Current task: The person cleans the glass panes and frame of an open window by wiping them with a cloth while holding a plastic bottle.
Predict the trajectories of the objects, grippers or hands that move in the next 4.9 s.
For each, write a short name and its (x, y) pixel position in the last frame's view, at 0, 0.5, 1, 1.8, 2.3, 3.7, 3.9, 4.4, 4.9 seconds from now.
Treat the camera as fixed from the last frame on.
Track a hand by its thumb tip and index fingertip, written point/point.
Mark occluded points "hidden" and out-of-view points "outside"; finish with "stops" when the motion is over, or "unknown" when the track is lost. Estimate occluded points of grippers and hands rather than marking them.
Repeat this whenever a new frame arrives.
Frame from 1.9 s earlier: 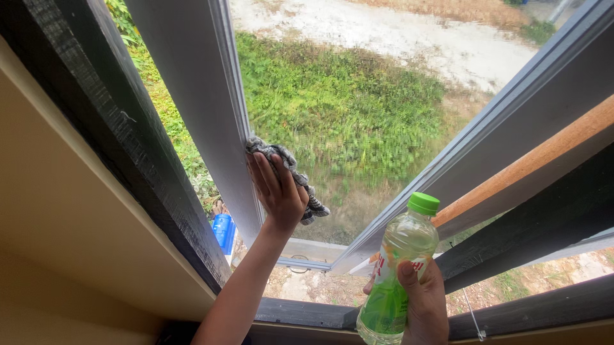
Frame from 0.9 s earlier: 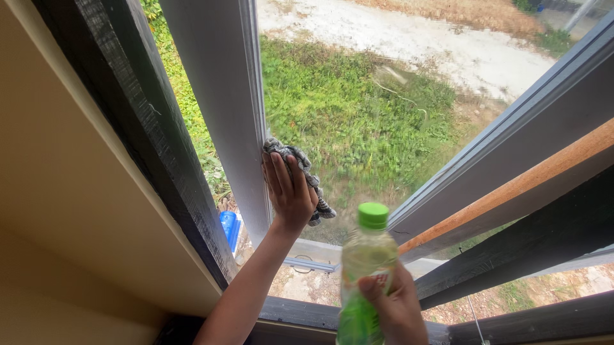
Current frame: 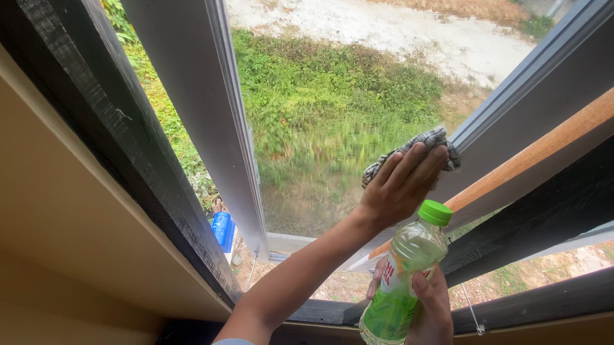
gray checked cloth: (413, 158) (286, 120) (436, 132) (348, 118) (410, 125) (286, 72) (363, 76) (432, 69) (361, 49)
clear plastic bottle with green cap and label: (405, 275) (394, 273) (417, 276) (395, 271) (407, 266) (396, 266) (398, 267) (408, 270) (395, 270)
left hand: (436, 182)/(444, 156) (295, 126)/(265, 94) (459, 158)/(472, 128) (356, 121)/(355, 90) (414, 134)/(437, 114) (282, 82)/(268, 35) (357, 84)/(372, 54) (437, 75)/(457, 44) (344, 55)/(354, 2)
right hand: (420, 275)/(393, 246) (377, 293)/(380, 249) (406, 291)/(404, 246) (382, 290)/(380, 244) (394, 284)/(390, 241) (382, 284)/(383, 236) (382, 285)/(380, 240) (393, 286)/(391, 245) (382, 288)/(380, 245)

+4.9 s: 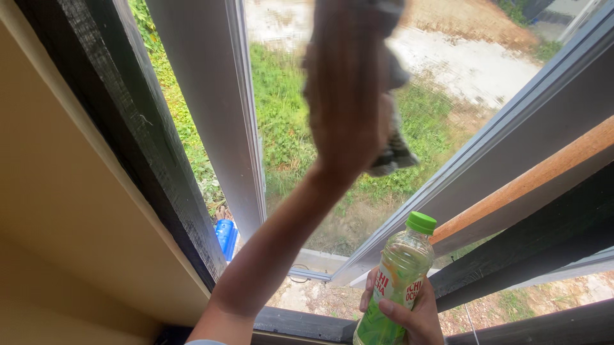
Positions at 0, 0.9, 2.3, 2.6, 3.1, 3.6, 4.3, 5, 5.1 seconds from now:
gray checked cloth: (369, 72) (324, 50) (468, 121) (406, 136) (323, 141) (394, 170) (382, 181) (288, 173) (299, 181)
clear plastic bottle with green cap and label: (395, 286) (392, 284) (405, 283) (409, 286) (399, 284) (410, 286) (411, 284) (397, 279) (398, 282)
left hand: (354, 76)/(364, 31) (310, 57)/outside (477, 153)/(498, 123) (412, 133)/(429, 113) (328, 145)/(317, 117) (400, 182)/(412, 166) (393, 195)/(401, 175) (294, 181)/(281, 158) (306, 188)/(292, 168)
right hand: (381, 302)/(381, 260) (377, 303)/(380, 258) (386, 302)/(395, 257) (391, 304)/(394, 261) (383, 304)/(385, 261) (393, 303)/(392, 265) (393, 300)/(392, 261) (384, 295)/(382, 256) (383, 297)/(382, 258)

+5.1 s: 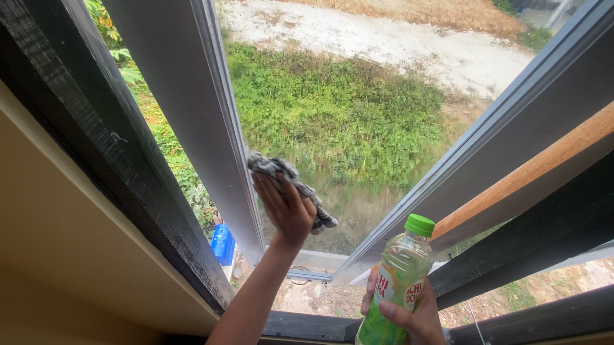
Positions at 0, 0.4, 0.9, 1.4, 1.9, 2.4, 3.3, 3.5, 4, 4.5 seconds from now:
gray checked cloth: (290, 187) (387, 201) (278, 185) (404, 182) (291, 167) (412, 176) (331, 195) (380, 211) (276, 216) (377, 211)
clear plastic bottle with green cap and label: (396, 287) (404, 285) (400, 283) (400, 280) (390, 279) (396, 281) (403, 295) (405, 298) (413, 300) (412, 296)
left hand: (298, 194)/(281, 174) (396, 224)/(405, 207) (283, 191)/(264, 171) (411, 206)/(423, 186) (301, 169)/(277, 147) (429, 201)/(442, 184) (346, 203)/(336, 188) (384, 227)/(399, 214) (282, 218)/(269, 208) (378, 230)/(395, 218)
right hand: (382, 304)/(379, 262) (391, 301)/(388, 260) (387, 299)/(381, 261) (387, 298)/(381, 263) (374, 299)/(374, 254) (382, 299)/(377, 264) (388, 312)/(390, 264) (391, 313)/(392, 267) (399, 315)/(398, 271) (398, 310)/(399, 266)

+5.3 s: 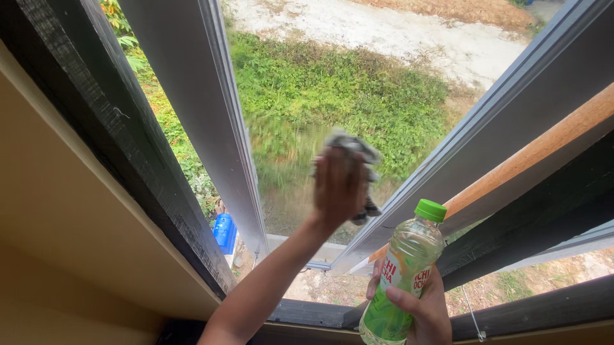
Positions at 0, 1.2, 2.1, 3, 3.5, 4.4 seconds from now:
gray checked cloth: (349, 172) (414, 157) (406, 144) (320, 132) (396, 143) (428, 137)
clear plastic bottle with green cap and label: (404, 275) (412, 276) (399, 278) (400, 281) (421, 281) (408, 278)
left hand: (366, 176)/(359, 156) (429, 183)/(443, 158) (417, 162)/(433, 141) (335, 134)/(327, 107) (406, 142)/(424, 122) (442, 162)/(459, 133)
right hand: (389, 291)/(388, 247) (397, 293)/(397, 248) (385, 296)/(381, 255) (384, 299)/(384, 253) (406, 298)/(406, 252) (394, 296)/(388, 259)

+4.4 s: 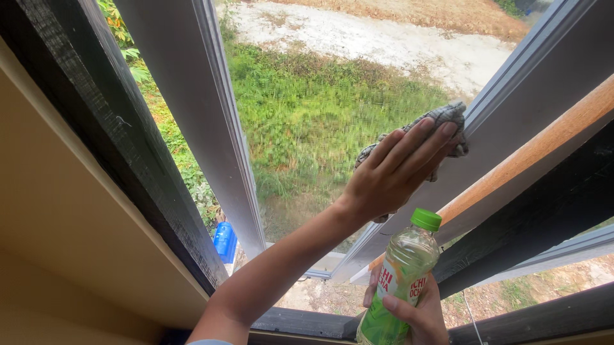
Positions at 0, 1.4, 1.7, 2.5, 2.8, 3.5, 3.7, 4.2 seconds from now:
gray checked cloth: (417, 144) (310, 137) (291, 131) (263, 94) (292, 83) (342, 74) (261, 77) (326, 148)
clear plastic bottle with green cap and label: (400, 282) (395, 281) (385, 279) (391, 278) (388, 281) (388, 282) (383, 280) (381, 260)
left hand: (432, 168)/(446, 140) (322, 135)/(305, 108) (299, 135)/(274, 98) (288, 96)/(263, 56) (309, 87)/(281, 31) (355, 69)/(359, 20) (270, 83)/(245, 24) (337, 158)/(339, 158)
right hand: (386, 299)/(381, 263) (381, 300)/(382, 256) (371, 298)/(371, 255) (376, 296)/(376, 254) (373, 299)/(372, 256) (374, 300)/(375, 256) (368, 297)/(372, 255) (389, 263)/(380, 231)

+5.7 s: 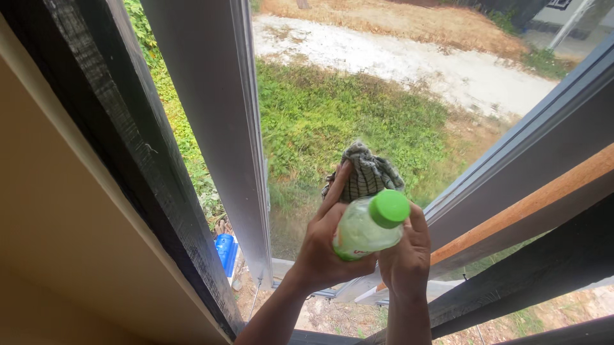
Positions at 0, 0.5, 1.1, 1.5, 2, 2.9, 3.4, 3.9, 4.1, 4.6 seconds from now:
gray checked cloth: (365, 175) (368, 184) (321, 162) (439, 168) (292, 137) (276, 130) (468, 130) (290, 90) (455, 88) (321, 60)
clear plastic bottle with green cap and label: (367, 228) (295, 216) (268, 223) (270, 227) (255, 240) (266, 240) (263, 236) (257, 237) (255, 236) (273, 221)
left hand: (382, 253)/(366, 214) (320, 232)/(302, 204) (294, 238)/(277, 210) (289, 243)/(271, 218) (281, 249)/(263, 230) (291, 248)/(273, 228) (285, 242)/(266, 227) (280, 244)/(264, 227) (277, 245)/(261, 226) (295, 232)/(275, 213)
right hand: (394, 223)/(395, 195) (348, 198)/(378, 183) (308, 169)/(329, 145) (415, 176)/(465, 165) (267, 150)/(264, 127) (265, 146)/(249, 126) (449, 139)/(506, 118) (264, 107)/(267, 76) (432, 96)/(487, 68) (311, 74)/(330, 28)

